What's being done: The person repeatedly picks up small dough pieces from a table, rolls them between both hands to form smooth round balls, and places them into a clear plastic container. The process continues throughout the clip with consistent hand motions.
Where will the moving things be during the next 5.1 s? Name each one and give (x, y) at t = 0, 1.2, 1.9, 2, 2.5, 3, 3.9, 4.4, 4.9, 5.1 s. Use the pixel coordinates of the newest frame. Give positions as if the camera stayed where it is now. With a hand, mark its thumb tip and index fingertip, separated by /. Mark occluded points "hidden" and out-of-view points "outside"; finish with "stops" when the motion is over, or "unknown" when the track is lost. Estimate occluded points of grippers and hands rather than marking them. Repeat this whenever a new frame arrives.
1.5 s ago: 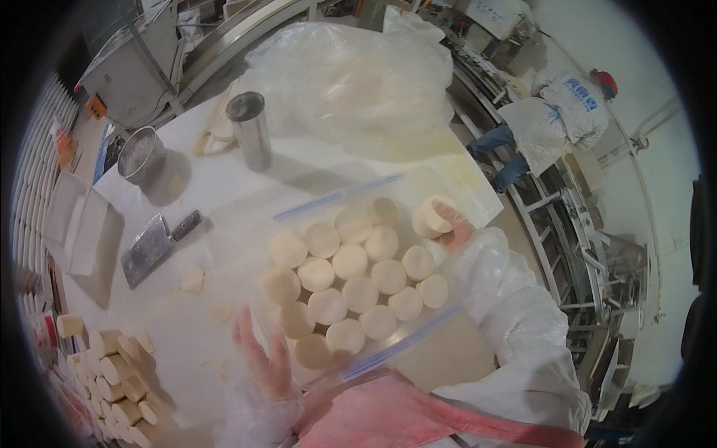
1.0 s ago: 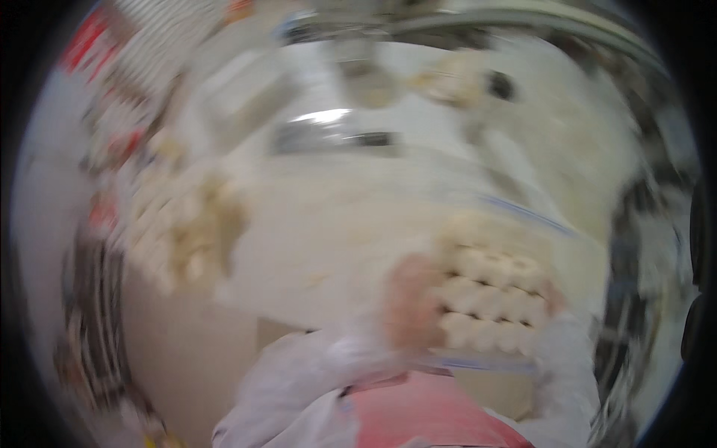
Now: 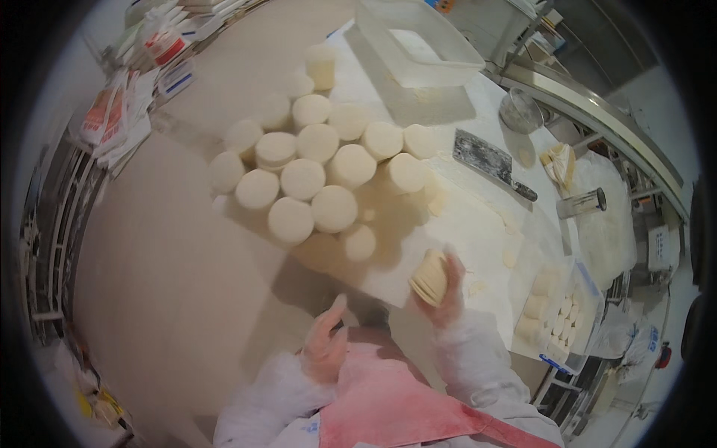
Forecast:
stack of round dough wrappers: (429, 279) (606, 321) (610, 335) (609, 327) (591, 317) (577, 355) stops
left hand: (349, 334)/(344, 307) (585, 309)/(591, 301) (585, 315)/(581, 308) (586, 302)/(573, 303) (588, 315)/(588, 307) (546, 278)/(539, 263) (480, 319)/(474, 298) (311, 291)/(318, 284) (290, 289)/(302, 284) (262, 275)/(266, 267)
right hand: (396, 271)/(425, 247) (599, 319)/(594, 313) (598, 334)/(589, 327) (596, 325)/(588, 318) (576, 313)/(566, 313) (578, 330)/(573, 327) (552, 356)/(550, 352) (414, 276)/(407, 273) (346, 242)/(353, 238) (352, 248)/(360, 233)

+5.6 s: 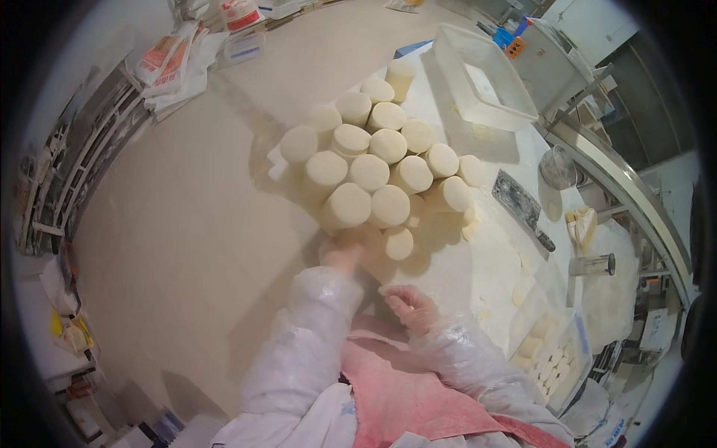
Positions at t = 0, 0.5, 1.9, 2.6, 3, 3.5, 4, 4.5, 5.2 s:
stack of round dough wrappers: (361, 241) (368, 272) (544, 401) (534, 405) (566, 432) (559, 446) (547, 405) hidden hidden
left hand: (357, 246)/(339, 242) (379, 278)/(355, 253) (536, 363)/(552, 348) (543, 374)/(557, 360) (551, 410)/(558, 406) (534, 406)/(531, 395) (563, 398)/(546, 402) (521, 404)/(516, 397) (565, 388)/(566, 381)
right hand: (393, 298)/(390, 289) (426, 309)/(421, 293) (541, 410)/(534, 396) (533, 412)/(534, 393) (573, 435)/(566, 421) outside/(557, 436) (552, 407)/(548, 401) (545, 403)/(540, 399) (548, 381)/(543, 378)

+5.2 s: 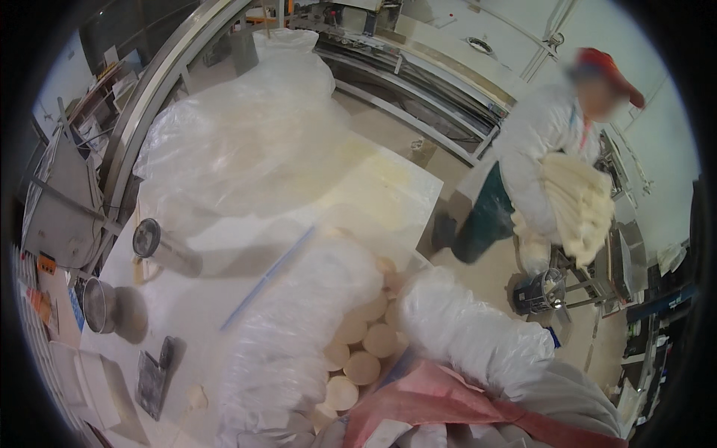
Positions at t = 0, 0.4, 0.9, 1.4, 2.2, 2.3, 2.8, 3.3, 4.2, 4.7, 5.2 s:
clear plastic container with blue clips: (345, 327) (345, 327) (326, 339) (254, 258) (237, 252) (234, 249) (247, 243) (268, 193) (395, 302) (461, 393) (486, 445)
left hand: (358, 230)/(350, 220) (159, 378)/(158, 348) (284, 425)/(281, 424) (279, 324)/(278, 328) (298, 236)/(297, 243) (296, 235)/(295, 241) (313, 221)/(307, 228) (337, 189)/(332, 195) (458, 262)/(457, 268) (514, 362)/(510, 361) (517, 414)/(518, 411)
right hand: (345, 260)/(344, 257) (376, 248)/(372, 243) (396, 237)/(381, 235) (224, 195)/(218, 202) (185, 223)/(183, 231) (184, 222)/(183, 231) (191, 215)/(191, 224) (218, 157)/(214, 168) (339, 316)/(339, 327) (424, 430)/(424, 432) outside

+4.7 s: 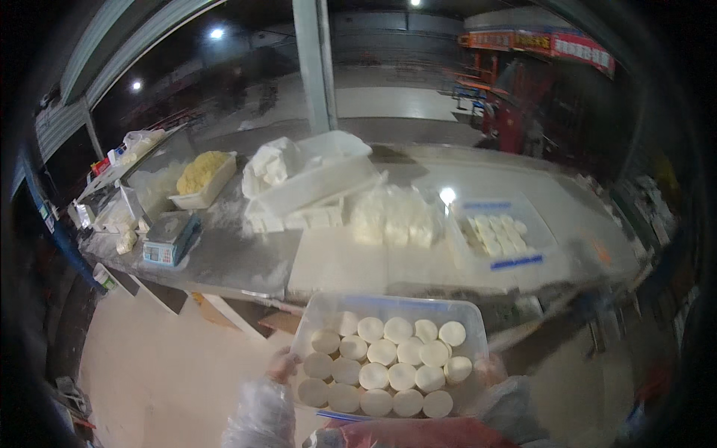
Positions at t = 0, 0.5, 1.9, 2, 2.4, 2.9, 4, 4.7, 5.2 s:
clear plastic container with blue clips: (387, 364) (383, 252) hidden hidden hidden hidden hidden hidden hidden
left hand: (295, 352)/(298, 355) (328, 262)/(322, 261) unknown
right hand: (475, 359)/(472, 353) (409, 234)/(407, 231) unknown

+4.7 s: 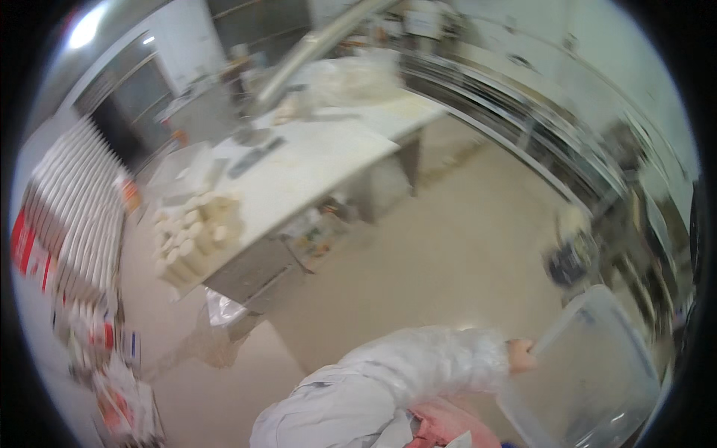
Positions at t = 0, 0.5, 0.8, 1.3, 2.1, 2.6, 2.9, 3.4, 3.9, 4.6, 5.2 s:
clear plastic container with blue clips: (583, 381) (327, 131) (312, 128) stops
stack of round dough wrappers: hidden (211, 236) (211, 236) (211, 236) (213, 245) (216, 223) (214, 223) (259, 174) (303, 159) hidden hidden
stack of round dough wrappers: hidden (188, 198) (188, 198) (188, 198) (188, 198) (188, 198) (188, 198) (188, 198) (188, 198) (195, 215) (246, 189)
left hand: (534, 365)/(528, 354) (303, 164)/(305, 167) (256, 223)/(254, 230) (216, 260)/(219, 260) (221, 263)/(224, 262) (230, 267)/(234, 262) (227, 269)/(230, 261) (240, 179)/(246, 176) (311, 170)/(288, 170) (206, 225)/(200, 222) (234, 236)/(234, 231)
right hand: (597, 404)/(599, 403) (325, 129)/(321, 124) (217, 201)/(219, 206) (215, 229)/(223, 227) (212, 248)/(214, 236) (235, 226)/(221, 208) (227, 222)/(224, 207) (265, 171)/(272, 164) (304, 157)/(308, 161) (198, 218)/(205, 214) (251, 201)/(251, 179)

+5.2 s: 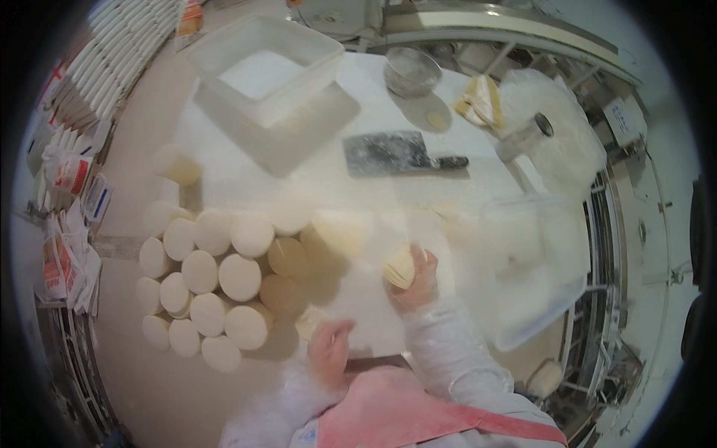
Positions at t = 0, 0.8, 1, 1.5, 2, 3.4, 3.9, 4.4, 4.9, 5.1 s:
stack of round dough wrappers: (401, 268) (479, 277) hidden hidden hidden hidden hidden (497, 266) hidden hidden
stack of round dough wrappers: hidden hidden hidden (329, 242) (324, 243) (322, 293) (457, 305) (485, 298) hidden hidden
left hand: (349, 328)/(350, 314) (489, 321)/(466, 283) (471, 332)/(457, 294) (332, 283)/(334, 280) (325, 275)/(330, 263) (298, 313)/(318, 298) (441, 309)/(435, 274) (504, 322)/(498, 290) (339, 351)/(332, 340) (285, 345)/(270, 332)
right hand: (385, 265)/(407, 239) (471, 282)/(463, 275) (483, 261)/(483, 252) (340, 239)/(349, 244) (318, 254)/(330, 226) (321, 283)/(326, 272) (464, 309)/(467, 260) (488, 301)/(479, 284) (420, 300)/(410, 296) (265, 318)/(279, 299)

